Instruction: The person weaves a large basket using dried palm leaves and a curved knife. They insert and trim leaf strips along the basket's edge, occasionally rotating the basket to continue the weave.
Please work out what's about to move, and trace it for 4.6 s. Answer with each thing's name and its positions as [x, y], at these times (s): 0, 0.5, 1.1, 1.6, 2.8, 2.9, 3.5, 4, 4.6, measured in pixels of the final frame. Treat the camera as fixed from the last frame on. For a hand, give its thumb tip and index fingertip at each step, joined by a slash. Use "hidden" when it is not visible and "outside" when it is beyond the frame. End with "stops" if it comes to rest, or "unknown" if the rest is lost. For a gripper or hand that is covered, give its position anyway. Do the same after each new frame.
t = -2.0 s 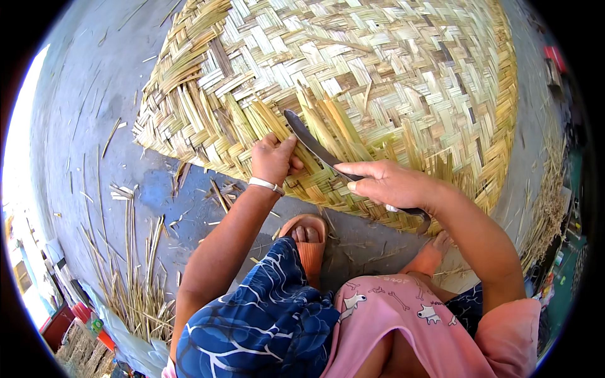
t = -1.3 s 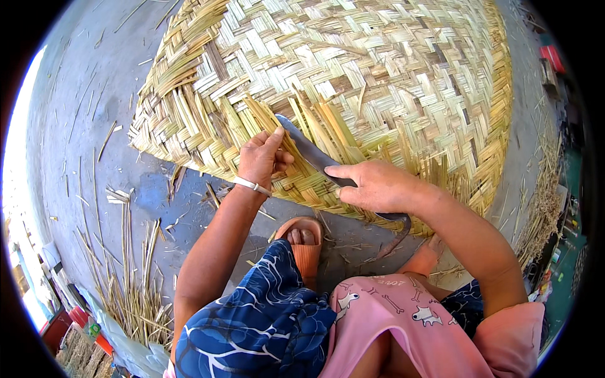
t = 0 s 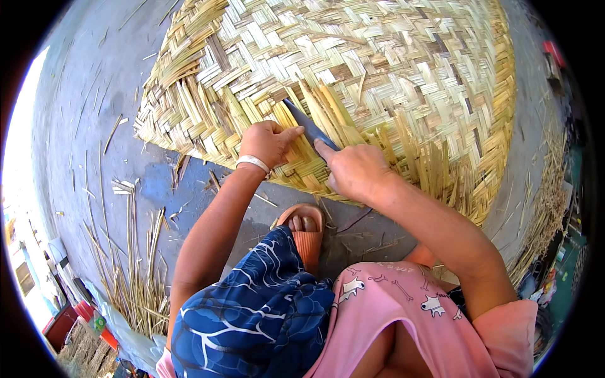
curved metal knife: [323, 143] [379, 176] [348, 181] [350, 162] [340, 153] [357, 164] [370, 206] [362, 160] [356, 159]
left hand: [299, 127]/[282, 142] [291, 121]/[287, 124] [307, 134]/[304, 142] [305, 134]/[308, 143] [309, 132]/[293, 139] [307, 133]/[290, 137] [326, 133]/[319, 140] [317, 134]/[316, 138] [305, 122]/[308, 130]
right hand: [337, 174]/[325, 145] [432, 218]/[399, 187] [396, 222]/[362, 187] [371, 190]/[353, 162] [365, 187]/[356, 165] [382, 199]/[371, 176] [419, 240]/[382, 214] [387, 190]/[368, 167] [377, 189]/[365, 166]

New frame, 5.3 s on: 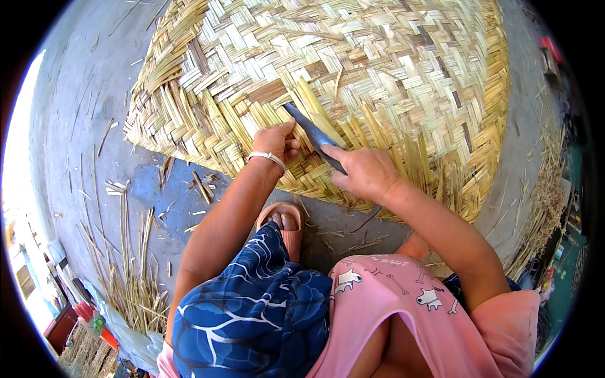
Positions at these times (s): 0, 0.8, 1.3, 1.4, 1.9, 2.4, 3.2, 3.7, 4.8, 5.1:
curved metal knife: [326, 147] [385, 180] [344, 214] [344, 208] [361, 170] [349, 158] [338, 147] [341, 147] [318, 176] [278, 148]
left hand: [292, 118]/[293, 128] [287, 118]/[283, 128] [314, 129]/[314, 130] [313, 129]/[313, 130] [310, 131]/[306, 142] [303, 126]/[303, 135] [314, 140]/[319, 150] [310, 127]/[302, 144] [271, 210]/[265, 210] [233, 182]/[228, 186]
right hand: [340, 174]/[332, 150] [433, 227]/[412, 194] [405, 253]/[364, 221] [406, 248]/[365, 217] [395, 206]/[371, 179] [374, 190]/[361, 167] [358, 180]/[345, 154] [357, 176]/[344, 153] [364, 160]/[338, 166] [321, 127]/[297, 134]

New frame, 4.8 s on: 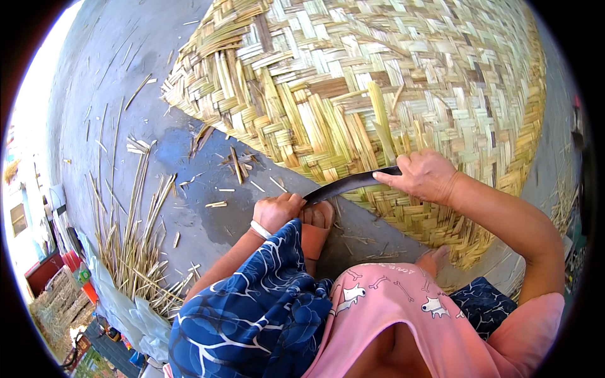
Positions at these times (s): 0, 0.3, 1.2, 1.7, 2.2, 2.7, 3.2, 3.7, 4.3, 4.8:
curved metal knife: [357, 180] [324, 144] [284, 67] [262, 56] [288, 55] [326, 56] [339, 36] [320, 22] [311, 22] [309, 23]
left hand: [302, 203]/[295, 202] [269, 168]/[262, 170] [230, 60]/[220, 64] [254, 96]/[244, 83] [239, 77]/[230, 67] [225, 50]/[223, 48] [231, 47]/[225, 49] [232, 45]/[221, 53] [230, 48]/[219, 55] [229, 49]/[218, 56]
right hand: [405, 175]/[380, 176] [371, 134]/[346, 135] [303, 83]/[299, 70] [276, 73]/[268, 56] [299, 80]/[303, 66] [347, 77]/[342, 59] [382, 48]/[355, 37] [363, 9]/[334, 18] [353, 7]/[324, 17] [351, 11]/[323, 19]

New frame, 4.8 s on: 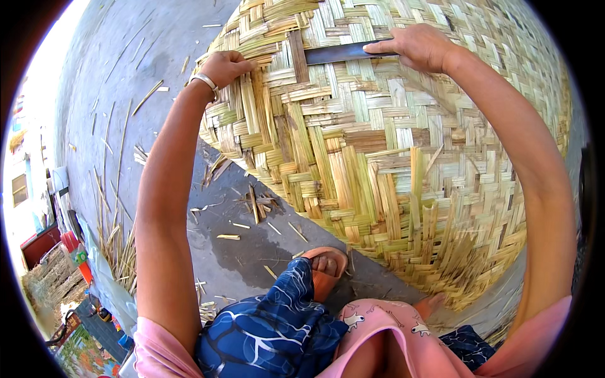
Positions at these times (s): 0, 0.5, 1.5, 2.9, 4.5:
curved metal knife: [354, 51] [347, 50] [348, 50] [342, 50] [294, 75]
left hand: [256, 65]/[242, 70] [254, 65]/[244, 70] [261, 65]/[251, 68] [258, 68]/[249, 74] [242, 62]/[238, 60]
right hand: [403, 47]/[371, 49] [396, 42]/[363, 47] [399, 41]/[364, 47] [393, 41]/[355, 48] [329, 60]/[306, 20]

